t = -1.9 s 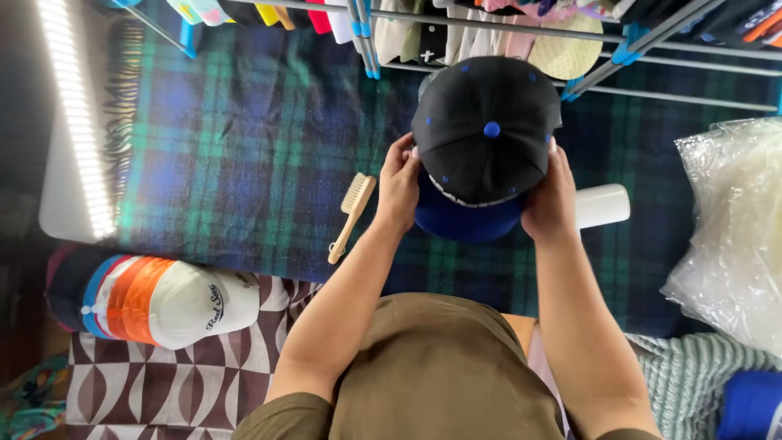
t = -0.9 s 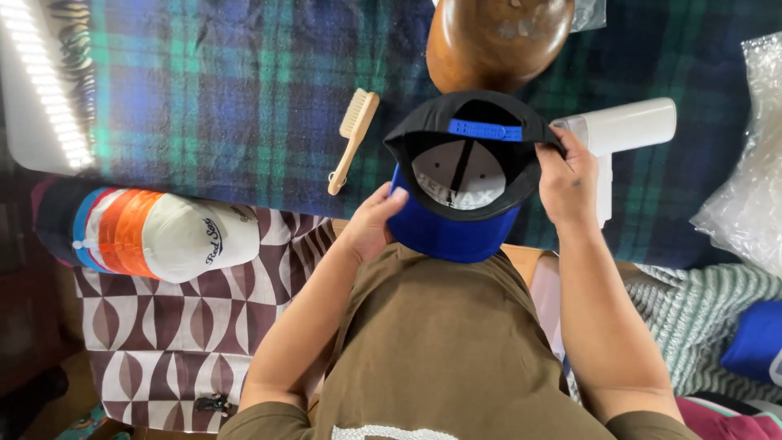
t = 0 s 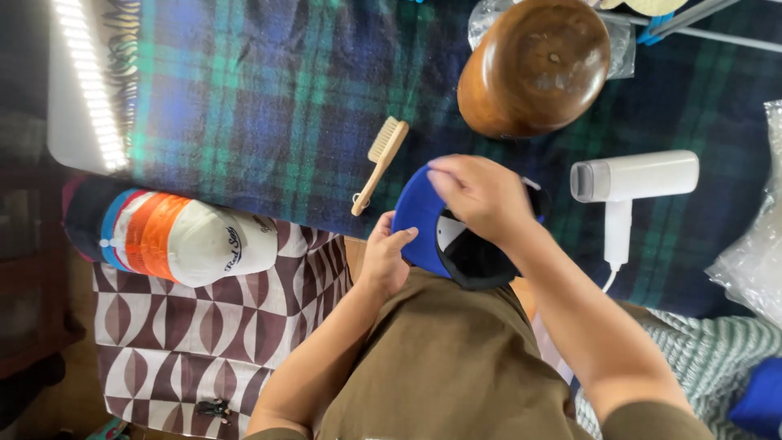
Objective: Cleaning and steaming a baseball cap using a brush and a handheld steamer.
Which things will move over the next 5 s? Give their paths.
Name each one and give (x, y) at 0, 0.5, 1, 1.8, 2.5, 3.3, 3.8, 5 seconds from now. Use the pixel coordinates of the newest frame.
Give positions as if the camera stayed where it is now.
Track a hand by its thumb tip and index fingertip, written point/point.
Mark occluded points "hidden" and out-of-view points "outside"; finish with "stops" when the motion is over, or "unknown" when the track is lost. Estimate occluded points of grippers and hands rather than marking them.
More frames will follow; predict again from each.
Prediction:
black baseball cap with blue brim: (457, 238) (487, 208) (493, 219) (493, 235) (496, 233) (497, 236) (519, 214) (443, 165)
wooden cleaning brush: (380, 163) (368, 143) (598, 226) (529, 187) (549, 195) (534, 193) (496, 212) (484, 232)
left hand: (418, 231)/(407, 216) (416, 232)/(410, 212) (449, 229)/(431, 190) (464, 253)/(454, 215) (464, 254)/(450, 212) (465, 255)/(454, 217) (465, 252)/(450, 215) (415, 221)/(408, 211)
right hand: (433, 173)/(432, 165) (354, 168)/(362, 164) (582, 260)/(588, 250) (525, 212)/(537, 215) (541, 221)/(554, 225) (525, 222)/(540, 220) (496, 238)/(506, 237) (495, 258)/(503, 234)

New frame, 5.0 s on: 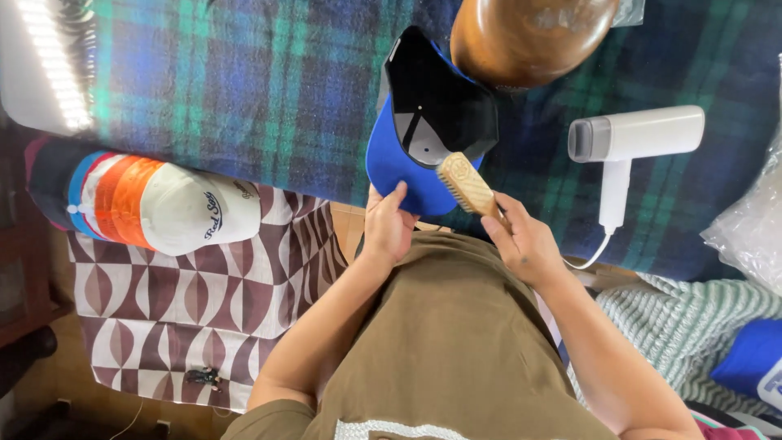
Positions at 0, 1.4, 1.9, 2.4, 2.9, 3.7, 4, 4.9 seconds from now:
black baseball cap with blue brim: (430, 122) (451, 124) (458, 135) (471, 154) (477, 155) (496, 146) (492, 148) (483, 166)
wooden cleaning brush: (474, 193) (465, 218) (566, 188) (488, 184) (525, 176) (493, 191) (520, 185) (500, 181)
left hand: (402, 184)/(394, 174) (408, 186)/(433, 173) (406, 195)/(417, 186) (420, 216)/(421, 195) (417, 202)/(419, 184) (431, 178)/(431, 163) (438, 171)/(435, 156) (436, 172)/(435, 156)
right hand: (485, 221)/(494, 197) (474, 248)/(482, 220) (560, 217)/(574, 204) (496, 212)/(506, 197) (535, 206)/(542, 194) (504, 224)/(510, 207) (532, 219)/(539, 204) (512, 212)/(518, 208)

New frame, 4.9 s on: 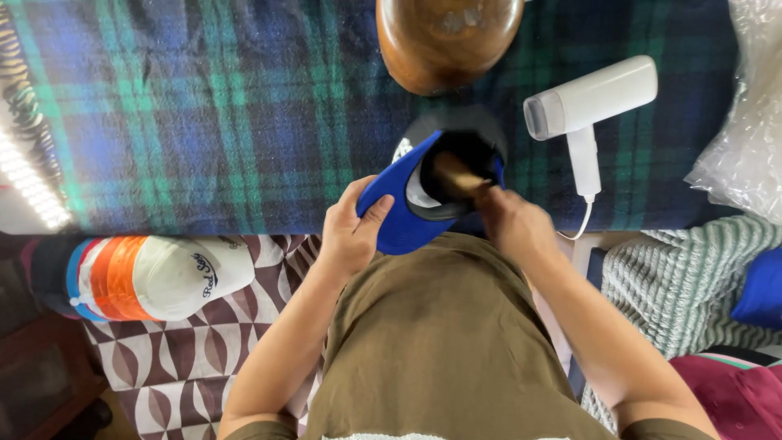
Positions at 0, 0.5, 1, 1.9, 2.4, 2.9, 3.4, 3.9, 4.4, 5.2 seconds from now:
black baseball cap with blue brim: (433, 178) (432, 168) (393, 172) (402, 150) (431, 159) (406, 144) (424, 155) (405, 158) (398, 159) (403, 145)
wooden cleaning brush: (464, 178) (479, 169) (530, 181) (495, 132) (425, 234) (464, 173) (424, 203) (436, 195) (451, 187) (419, 205)
left hand: (388, 196)/(384, 180) (390, 191)/(383, 171) (370, 170)/(366, 150) (377, 133)/(381, 147) (408, 138)/(409, 123) (366, 174)/(369, 160) (380, 192)/(388, 197) (355, 184)/(362, 200) (337, 169)/(345, 165) (349, 155)/(360, 159)
right hand: (484, 206)/(489, 201) (495, 198)/(499, 178) (526, 217)/(552, 209) (506, 180)/(515, 170) (456, 251)/(451, 235) (485, 212)/(495, 194) (446, 228)/(450, 223) (462, 227)/(465, 210) (477, 212)/(479, 195) (454, 226)/(460, 214)

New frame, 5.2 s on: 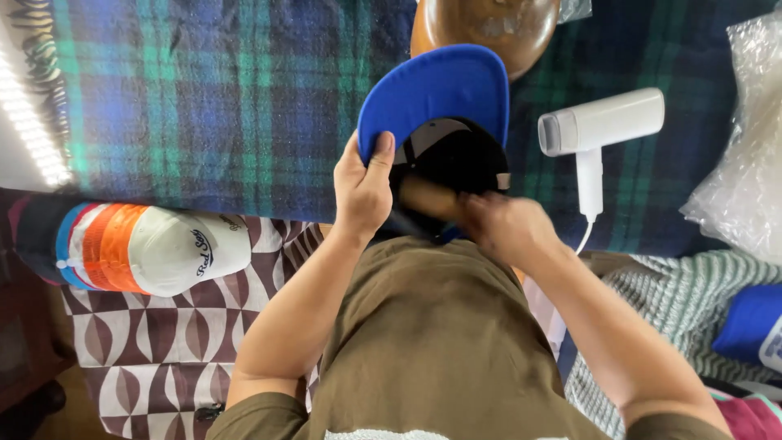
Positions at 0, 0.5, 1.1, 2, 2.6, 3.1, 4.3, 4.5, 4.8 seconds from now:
black baseball cap with blue brim: (437, 137) (448, 145) (444, 149) (449, 144) (436, 155) (435, 159) (454, 167) (457, 164) (464, 166)
wooden cleaning brush: (437, 202) (466, 165) (443, 202) (429, 208) (517, 173) (556, 135) (536, 165) (492, 219) (448, 194)
left hand: (384, 140)/(394, 146) (417, 137)/(420, 132) (422, 139)/(424, 123) (407, 195)/(407, 157) (379, 187)/(382, 179) (359, 177)/(356, 160) (422, 195)/(412, 173) (415, 195)/(397, 171) (415, 201)/(401, 172)
right hand: (469, 226)/(476, 216) (490, 195)/(498, 185) (472, 226)/(472, 216) (453, 235)/(453, 224) (528, 204)/(538, 195) (509, 177)/(547, 175) (536, 214)/(549, 203) (519, 251)/(519, 230) (467, 220)/(468, 204)

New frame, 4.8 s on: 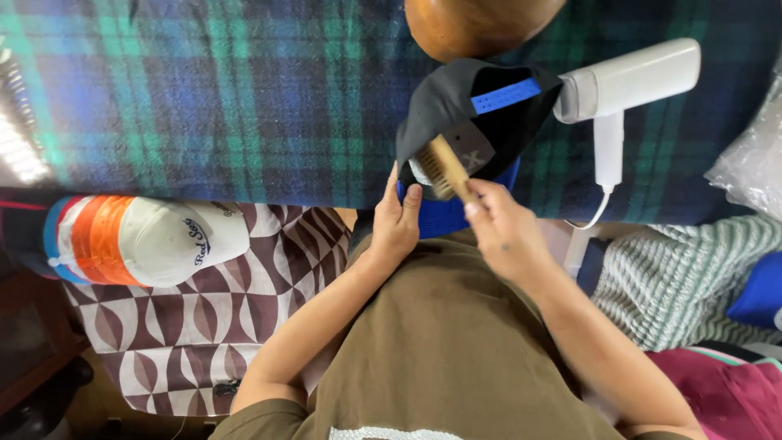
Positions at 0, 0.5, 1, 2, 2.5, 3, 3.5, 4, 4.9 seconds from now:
black baseball cap with blue brim: (467, 142) (470, 146) (469, 151) (454, 155) (456, 154) (472, 147) (448, 168) (425, 196) (418, 110)
wooden cleaning brush: (450, 174) (445, 169) (498, 142) (485, 165) (505, 148) (451, 182) (487, 150) (512, 118) (493, 173)
left hand: (414, 183)/(396, 152) (413, 185)/(401, 151) (423, 180)/(409, 140) (424, 182)/(420, 137) (423, 178)/(418, 132) (436, 178)/(430, 128) (426, 159)/(421, 109) (436, 159)/(435, 131) (386, 171)/(391, 164)
right hand: (471, 203)/(471, 183) (471, 196)/(474, 200) (511, 172)/(518, 163) (509, 195)/(508, 172) (522, 186)/(527, 161) (469, 211)/(464, 191) (510, 178)/(511, 162) (493, 161)/(529, 137) (527, 227)/(528, 212)

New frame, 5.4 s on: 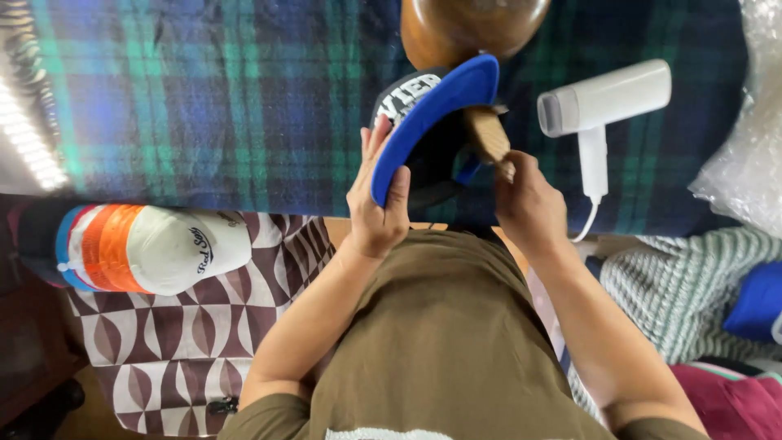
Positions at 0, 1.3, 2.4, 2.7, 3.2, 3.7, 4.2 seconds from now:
black baseball cap with blue brim: (433, 132) (434, 141) (443, 120) (445, 114) (447, 122) (453, 124) (452, 115)
wooden cleaning brush: (491, 139) (437, 141) (432, 190) (430, 189) (450, 167) (495, 141) (444, 158)
left hand: (402, 169)/(396, 136) (434, 100)/(422, 102) (409, 122)/(408, 95) (421, 160)/(425, 127) (416, 148)/(416, 121) (421, 140)/(417, 114) (442, 87)/(437, 82)
right hand: (503, 176)/(511, 159) (474, 159)/(458, 150) (462, 213)/(455, 194) (441, 213)/(437, 194) (474, 200)/(473, 185) (511, 177)/(516, 161) (482, 179)/(469, 160)

